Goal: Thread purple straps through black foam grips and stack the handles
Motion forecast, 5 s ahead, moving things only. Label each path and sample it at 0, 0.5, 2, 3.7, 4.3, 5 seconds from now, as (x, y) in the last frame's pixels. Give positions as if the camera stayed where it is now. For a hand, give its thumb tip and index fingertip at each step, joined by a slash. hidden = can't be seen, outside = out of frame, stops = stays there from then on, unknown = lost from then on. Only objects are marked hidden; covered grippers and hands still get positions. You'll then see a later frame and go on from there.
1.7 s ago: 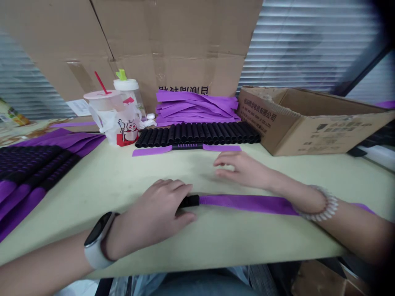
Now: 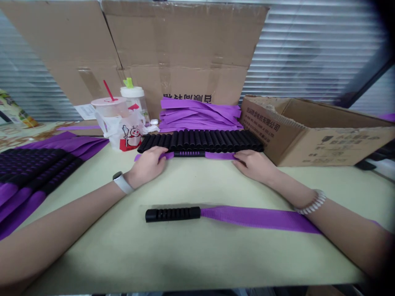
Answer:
left hand: (165, 157)/(169, 151) (173, 171)/(173, 156) (175, 172)/(173, 156) (175, 173)/(173, 154) (177, 172)/(173, 154) (179, 172)/(174, 152)

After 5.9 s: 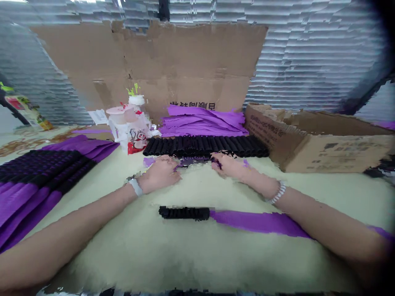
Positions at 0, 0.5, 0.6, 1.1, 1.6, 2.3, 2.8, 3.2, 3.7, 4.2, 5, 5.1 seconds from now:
left hand: (179, 172)/(180, 167) (175, 172)/(172, 171) (169, 173)/(165, 173) (147, 168)/(140, 169) (147, 164)/(143, 162) (172, 175)/(170, 161) (172, 177)/(171, 161) unknown
right hand: (211, 168)/(210, 167) (213, 170)/(211, 166) (219, 170)/(218, 168) (244, 164)/(249, 166) (240, 163)/(248, 164) (234, 167)/(231, 166) (234, 167)/(231, 168) (235, 166)/(233, 169) (239, 168)/(242, 172) stops

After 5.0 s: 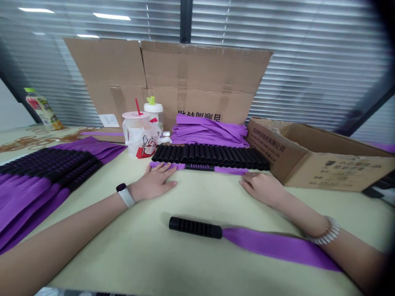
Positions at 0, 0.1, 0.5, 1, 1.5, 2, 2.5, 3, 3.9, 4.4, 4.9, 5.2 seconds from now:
purple strap: (302, 250) (302, 250) (302, 250) (302, 250) (302, 250) (302, 250) (302, 250) (302, 250) (311, 249) (311, 245) (305, 244) (305, 248)
left hand: (177, 183)/(177, 167) (177, 183)/(177, 167) (176, 181)/(175, 164) (189, 181)/(185, 165) (190, 183)/(185, 164) (191, 183)/(185, 164) (190, 183)/(185, 164) (190, 183)/(185, 164) (194, 235)/(200, 222) (203, 237)/(212, 230) (208, 237)/(212, 236) (206, 236)/(210, 236)
right hand: (242, 181)/(245, 183) (241, 180)/(245, 182) (242, 180)/(243, 180) (216, 169)/(216, 168) (214, 170)/(215, 170) (214, 169)/(214, 169) (214, 170)/(214, 167) (214, 170)/(213, 167) (235, 235)/(231, 234) (231, 233)/(232, 242) (224, 231)/(229, 245) (235, 237)/(230, 237)

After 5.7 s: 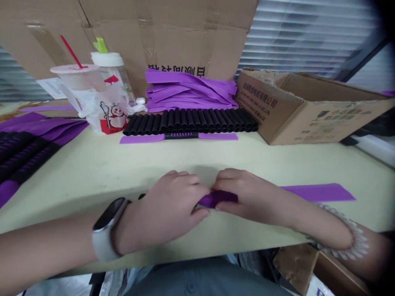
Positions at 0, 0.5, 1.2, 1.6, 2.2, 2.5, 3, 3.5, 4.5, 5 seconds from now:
black foam grip: (172, 200) (176, 203) (171, 206) (177, 209) (169, 202) (168, 201) (173, 199) (186, 203) (184, 201) (185, 198)
purple strap: (278, 194) (279, 198) (282, 206) (279, 201) (258, 193) (258, 194) (266, 203) (271, 205) (269, 203) (250, 190)
left hand: (205, 207)/(201, 203) (211, 201)/(205, 207) (178, 209)/(187, 202) (184, 209)/(188, 211) (178, 205)/(184, 198) (175, 206)/(180, 199) (167, 203)/(172, 198) (177, 206)/(182, 206) (173, 204)/(176, 206) (172, 204)/(177, 196)
right hand: (217, 203)/(213, 201) (216, 204)/(218, 208) (213, 204)/(214, 211) (205, 201)/(214, 212) (216, 201)/(210, 199) (214, 200)/(210, 201) (215, 199)/(214, 205) (211, 198)/(217, 208) (215, 195)/(221, 206) (220, 195)/(218, 200)

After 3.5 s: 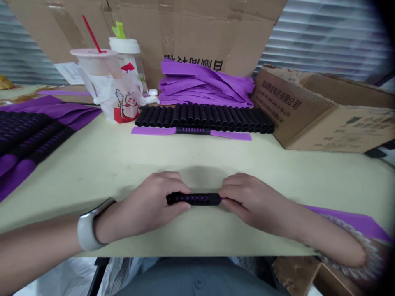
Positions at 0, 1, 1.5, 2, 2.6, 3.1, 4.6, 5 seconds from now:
black foam grip: (193, 199) (191, 196) (192, 194) (192, 194) (195, 194) (194, 194) (199, 189) (205, 174)
purple strap: (281, 210) (281, 208) (261, 193) (273, 205) (273, 205) (271, 202) (261, 195) (258, 184)
left hand: (187, 202)/(191, 202) (182, 199)/(185, 201) (181, 199)/(186, 191) (177, 197)/(184, 196) (179, 199)/(186, 198) (179, 199)/(186, 198) (168, 184)/(168, 190) (168, 172)/(165, 177)
right hand: (221, 196)/(226, 207) (226, 195)/(231, 206) (231, 195)/(228, 200) (231, 194)/(235, 207) (229, 194)/(226, 202) (224, 190)/(231, 202) (220, 195)/(217, 192) (228, 178)/(223, 175)

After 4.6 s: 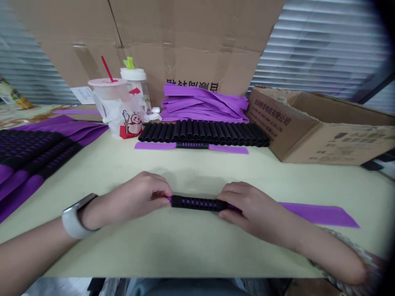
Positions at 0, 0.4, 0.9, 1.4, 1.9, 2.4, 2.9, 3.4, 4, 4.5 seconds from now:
black foam grip: (199, 204) (204, 188) (225, 161) (218, 163) (199, 188) (195, 187) (194, 184) (194, 185) (194, 185) (197, 185)
purple strap: (259, 210) (255, 198) (227, 161) (215, 163) (198, 188) (195, 188) (194, 184) (194, 185) (194, 185) (197, 185)
left hand: (168, 199)/(168, 205) (168, 187)/(166, 191) (153, 160)/(146, 165) (162, 172)/(164, 149) (177, 193)/(180, 186) (176, 191)/(180, 183) (178, 208)/(171, 177) (166, 215)/(166, 179) (152, 206)/(157, 180) (174, 189)/(177, 184)
right hand: (220, 210)/(216, 207) (227, 192)/(222, 189) (246, 162)/(240, 158) (240, 165)/(235, 161) (225, 195)/(220, 192) (224, 191)/(219, 188) (217, 215)/(215, 178) (225, 221)/(221, 180) (249, 201)/(239, 174) (218, 191)/(214, 185)

